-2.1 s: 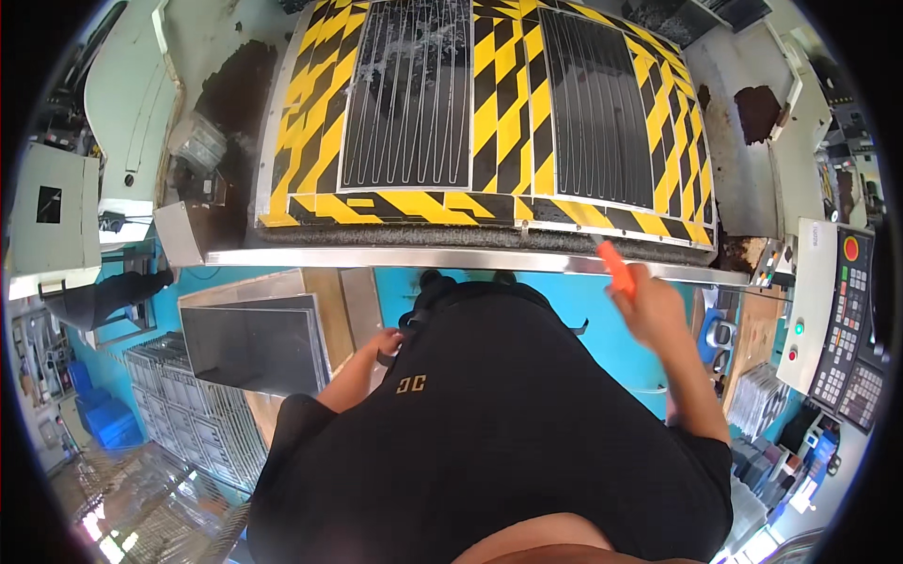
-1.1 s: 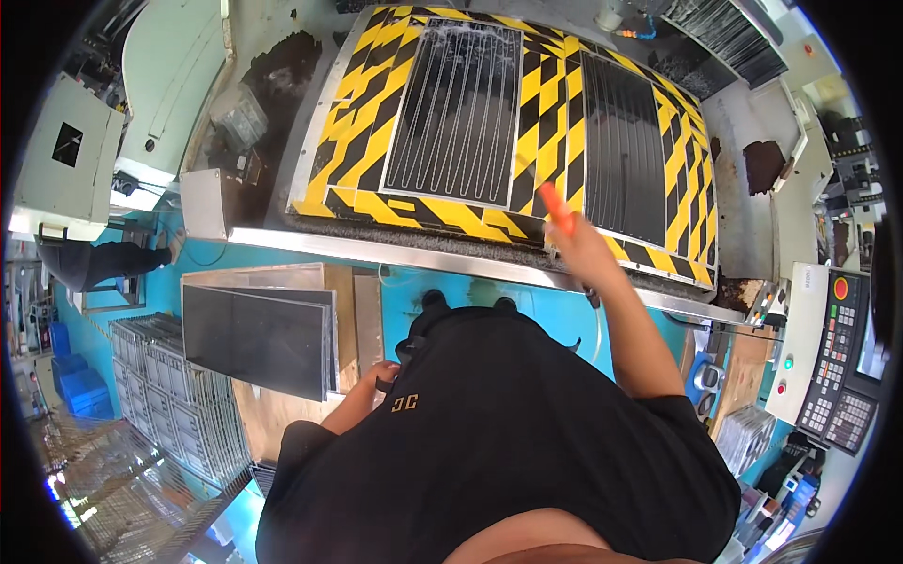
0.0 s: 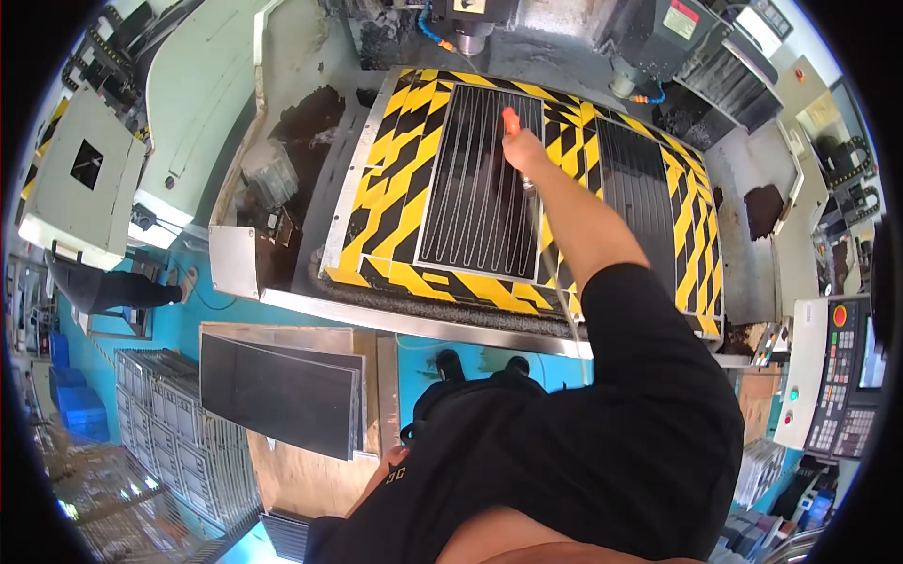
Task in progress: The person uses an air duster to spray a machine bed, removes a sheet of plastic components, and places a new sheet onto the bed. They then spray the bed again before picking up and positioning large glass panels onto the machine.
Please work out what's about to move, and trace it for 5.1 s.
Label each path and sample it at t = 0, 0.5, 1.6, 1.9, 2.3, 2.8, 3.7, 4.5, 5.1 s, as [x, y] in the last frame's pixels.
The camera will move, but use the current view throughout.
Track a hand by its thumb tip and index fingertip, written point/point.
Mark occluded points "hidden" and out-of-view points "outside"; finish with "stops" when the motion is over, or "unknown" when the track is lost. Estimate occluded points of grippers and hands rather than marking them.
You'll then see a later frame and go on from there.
orange air duster gun: [511, 124] [548, 258] [657, 261] [651, 176] [558, 179] [611, 258] [605, 260] [706, 347] [731, 354]
left hand: [413, 443]/[418, 449] [418, 419]/[418, 418] [457, 403]/[457, 404] [445, 410]/[445, 411] [423, 430]/[424, 430] [411, 422]/[407, 423] [436, 399]/[436, 403] [402, 419]/[401, 422] [726, 441]/[713, 438]
right hand: [504, 137]/[513, 145] [553, 274]/[565, 265] [655, 272]/[661, 275] [644, 185]/[647, 194] [553, 211]/[562, 206] [620, 269]/[634, 269] [607, 277]/[615, 273] [707, 360]/[712, 355] [754, 299]/[753, 282]

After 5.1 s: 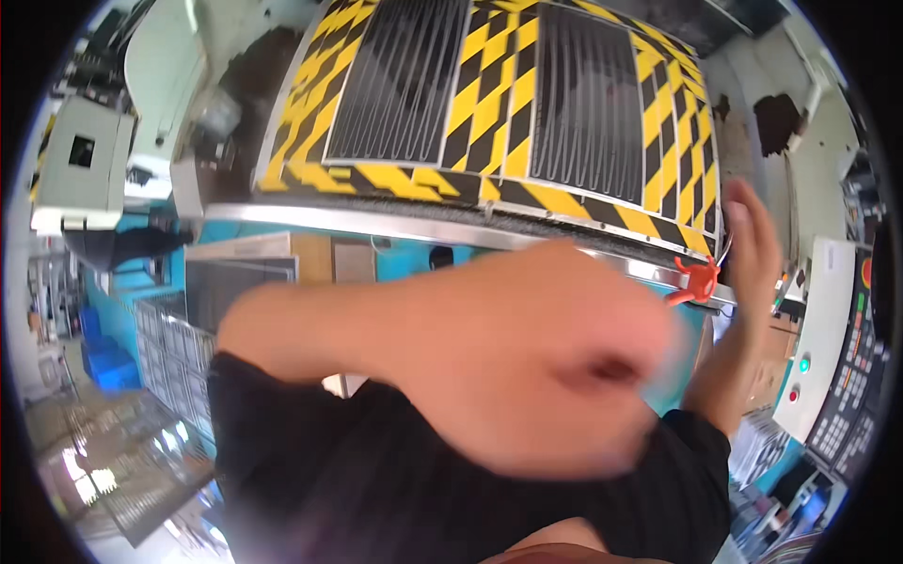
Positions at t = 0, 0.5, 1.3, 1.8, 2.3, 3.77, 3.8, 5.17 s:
orange air duster gun: [698, 281] [698, 281] [698, 281] [698, 281] [698, 281] [358, 327] [319, 374] [310, 397]
black sheet with cut strips: [398, 76] [398, 76] [398, 76] [417, 64] [405, 70] hidden hidden hidden
black sheet with cut strips: [588, 102] [588, 102] [603, 99] [605, 83] [414, 59] [229, 498] [227, 497] [275, 455]
left hand: [599, 403]/[583, 388] [408, 213]/[415, 222] [350, 125]/[348, 131] [344, 122]/[343, 129] [342, 91]/[368, 108] [237, 527]/[235, 524] [235, 527]/[234, 523] [296, 422]/[295, 412]
right hand: [748, 214]/[751, 195] [636, 178]/[653, 177] [660, 159]/[662, 177] [668, 157]/[665, 141] [464, 109]/[472, 97] [426, 307]/[422, 299] [392, 354]/[383, 344] [380, 394]/[394, 381]

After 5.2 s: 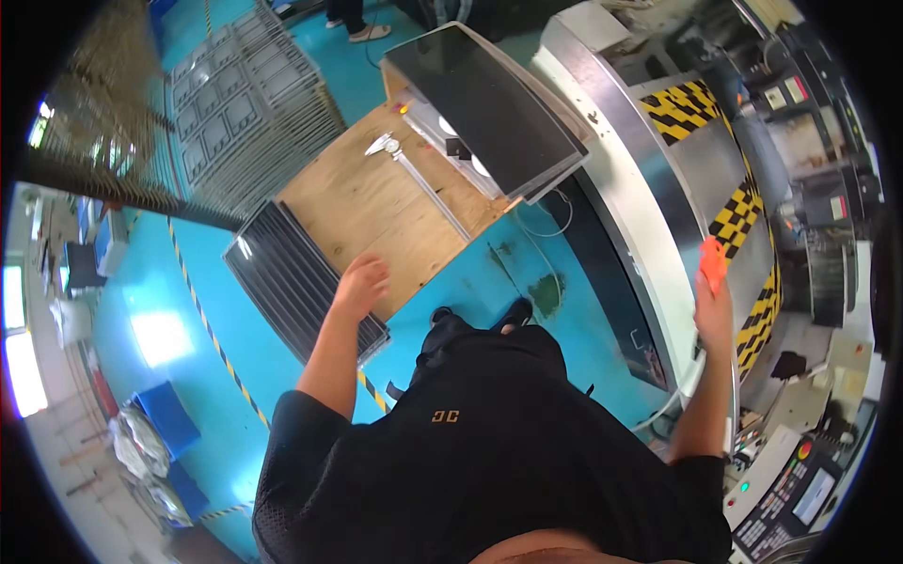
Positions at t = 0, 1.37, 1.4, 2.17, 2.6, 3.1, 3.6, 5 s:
orange air duster gun: [713, 264] [741, 150] [746, 153] [740, 273] [757, 318] [747, 330] [768, 227] [768, 186]
left hand: [379, 267]/[381, 256] [519, 163]/[508, 136] [519, 162]/[508, 135] [513, 159]/[506, 131] [510, 155]/[503, 130] unknown
right hand: [651, 304]/[645, 304] [726, 152]/[721, 161] [729, 153]/[724, 162] [739, 288]/[745, 289] [753, 332]/[759, 337] [737, 343]/[739, 353] [748, 232]/[750, 245] [743, 186]/[737, 201]

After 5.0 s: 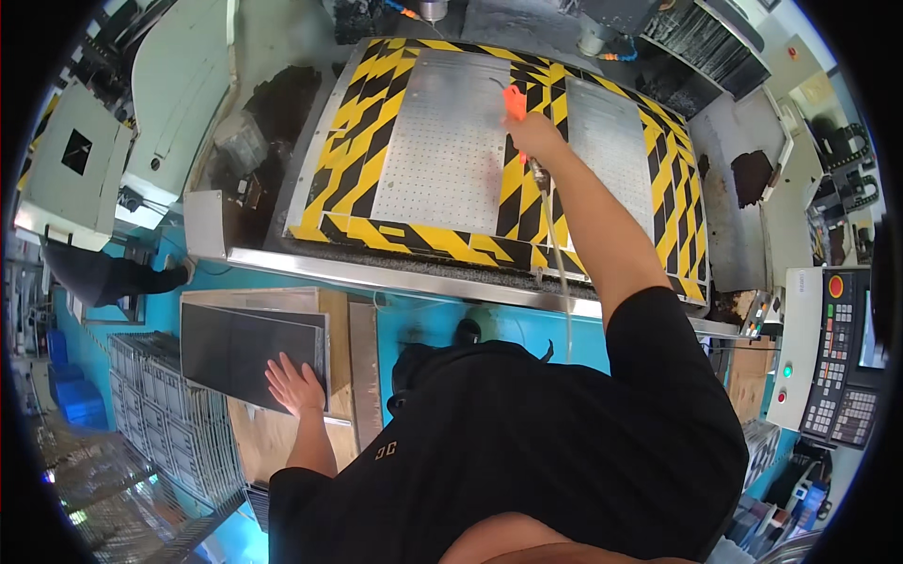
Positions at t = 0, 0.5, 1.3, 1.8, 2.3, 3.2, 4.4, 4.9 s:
orange air duster gun: [515, 104] [671, 218] [705, 303] [701, 314] stops
plain glossy black panel: [253, 355] [253, 355] [254, 361] [237, 376] [196, 363] [617, 184] [603, 173] [602, 170]
plain glossy black panel: hidden hidden hidden hidden hidden [354, 245] [386, 242] [395, 232]
right hand: [500, 123]/[517, 139] [656, 205]/[655, 213] [696, 278]/[705, 276] [445, 380]/[448, 363] [285, 377]/[278, 349] [661, 226]/[656, 221] [623, 215]/[650, 206] [623, 216]/[650, 205]

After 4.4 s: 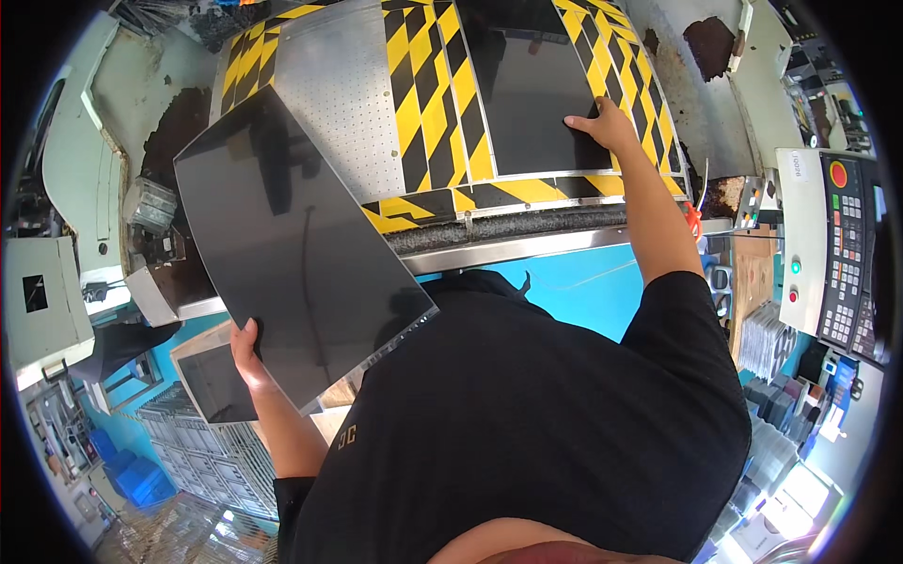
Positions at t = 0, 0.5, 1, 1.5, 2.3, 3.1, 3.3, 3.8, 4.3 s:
plain glossy black panel: [296, 247] [295, 239] [302, 211] [331, 117] [325, 111] [331, 108] stops
left hand: [247, 322]/[245, 291] [253, 318]/[254, 285] [253, 282]/[255, 253] [264, 169]/[257, 142] [287, 208]/[292, 161] [291, 215]/[293, 162] [287, 214]/[290, 162] [278, 213]/[288, 160] [400, 277]/[403, 251]
right hand: [567, 121]/[601, 103] [568, 122]/[600, 102] [513, 128]/[537, 108] [394, 132]/[391, 122] [388, 134]/[390, 130] [392, 131]/[398, 130] [409, 132]/[433, 118] [608, 295]/[609, 304] [731, 182]/[737, 180]

